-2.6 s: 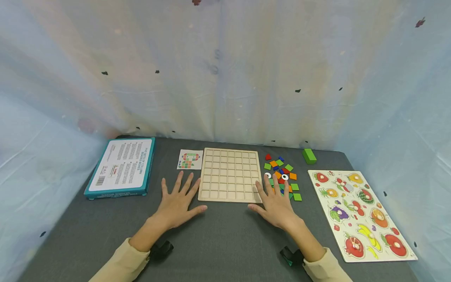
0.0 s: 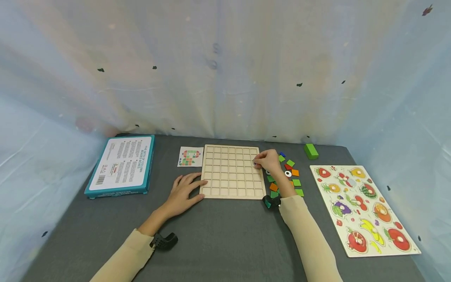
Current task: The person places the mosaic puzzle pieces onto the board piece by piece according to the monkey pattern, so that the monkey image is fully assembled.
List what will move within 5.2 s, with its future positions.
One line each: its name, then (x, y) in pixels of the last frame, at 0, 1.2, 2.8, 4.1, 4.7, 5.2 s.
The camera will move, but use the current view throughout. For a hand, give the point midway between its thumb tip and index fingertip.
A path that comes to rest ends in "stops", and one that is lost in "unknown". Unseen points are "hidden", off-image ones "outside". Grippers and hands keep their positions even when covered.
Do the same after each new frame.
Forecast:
orange square tile: hidden hidden (278, 170) (248, 161) stops
right hand: (251, 160) (253, 164) (277, 172) (245, 160) (244, 162) (251, 157)

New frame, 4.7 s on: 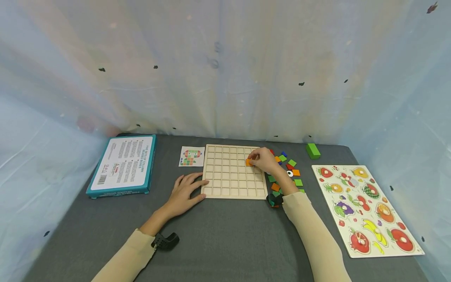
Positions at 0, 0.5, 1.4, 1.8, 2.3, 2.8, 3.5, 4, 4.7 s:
red quarter-circle tile: (290, 167) (290, 167) (289, 164) (277, 159) (248, 153) (248, 156) stops
right hand: (246, 161) (252, 157) (285, 168) (273, 158) (245, 152) (245, 154) (243, 155) (244, 155) (282, 180)

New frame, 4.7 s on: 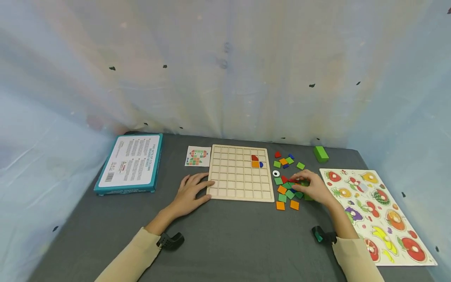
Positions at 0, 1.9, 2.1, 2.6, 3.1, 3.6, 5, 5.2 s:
red quarter-circle tile: (291, 180) (288, 180) (287, 180) (287, 178) (274, 163) (258, 170) (255, 170) (255, 171)
right hand: (289, 183) (286, 181) (284, 181) (283, 181) (267, 165) (255, 168) stops

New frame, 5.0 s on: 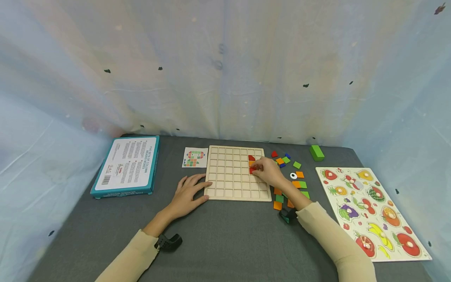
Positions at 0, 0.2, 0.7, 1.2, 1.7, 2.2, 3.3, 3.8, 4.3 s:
green square tile: (295, 193) (295, 193) (295, 193) (295, 193) (295, 194) (295, 194) (263, 179) (246, 169) (245, 171)
right hand: (248, 170) (251, 171) (246, 183) (244, 185) (257, 182) (287, 194) (259, 176) (243, 168) (248, 170)

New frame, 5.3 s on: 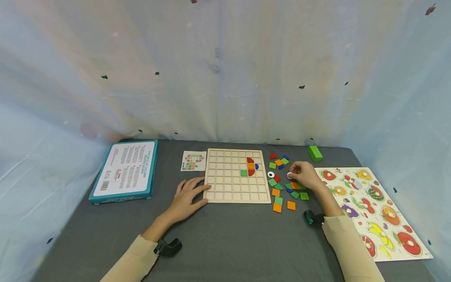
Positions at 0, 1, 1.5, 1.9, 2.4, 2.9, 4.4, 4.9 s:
round white eye tile: (290, 175) (244, 166) stops
light green square tile: (295, 165) (295, 165) (295, 165) (295, 166) (295, 166) (266, 155) (242, 158) (243, 159)
right hand: (286, 175) (239, 164) (241, 164) (270, 158) (292, 167) (265, 154) (238, 159) (238, 158)

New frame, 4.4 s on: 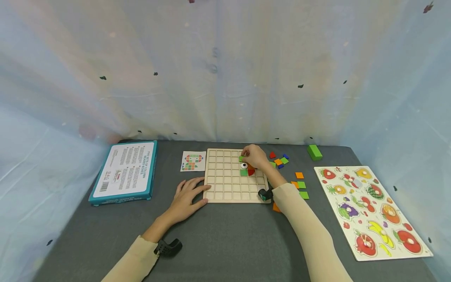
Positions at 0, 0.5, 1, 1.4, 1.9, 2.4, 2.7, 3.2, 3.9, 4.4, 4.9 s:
light green square tile: (304, 195) (304, 195) (304, 195) (303, 194) (289, 179) (238, 157) (234, 158) stops
light green square tile: (284, 161) (284, 161) (284, 161) (284, 161) (284, 161) (284, 161) (284, 161) (284, 161) (284, 160) (284, 160) (259, 153)
right hand: (238, 159) (238, 158) (261, 169) (297, 193) (285, 179) (235, 156) (231, 157) (231, 159) (274, 156) (282, 160) (256, 151)

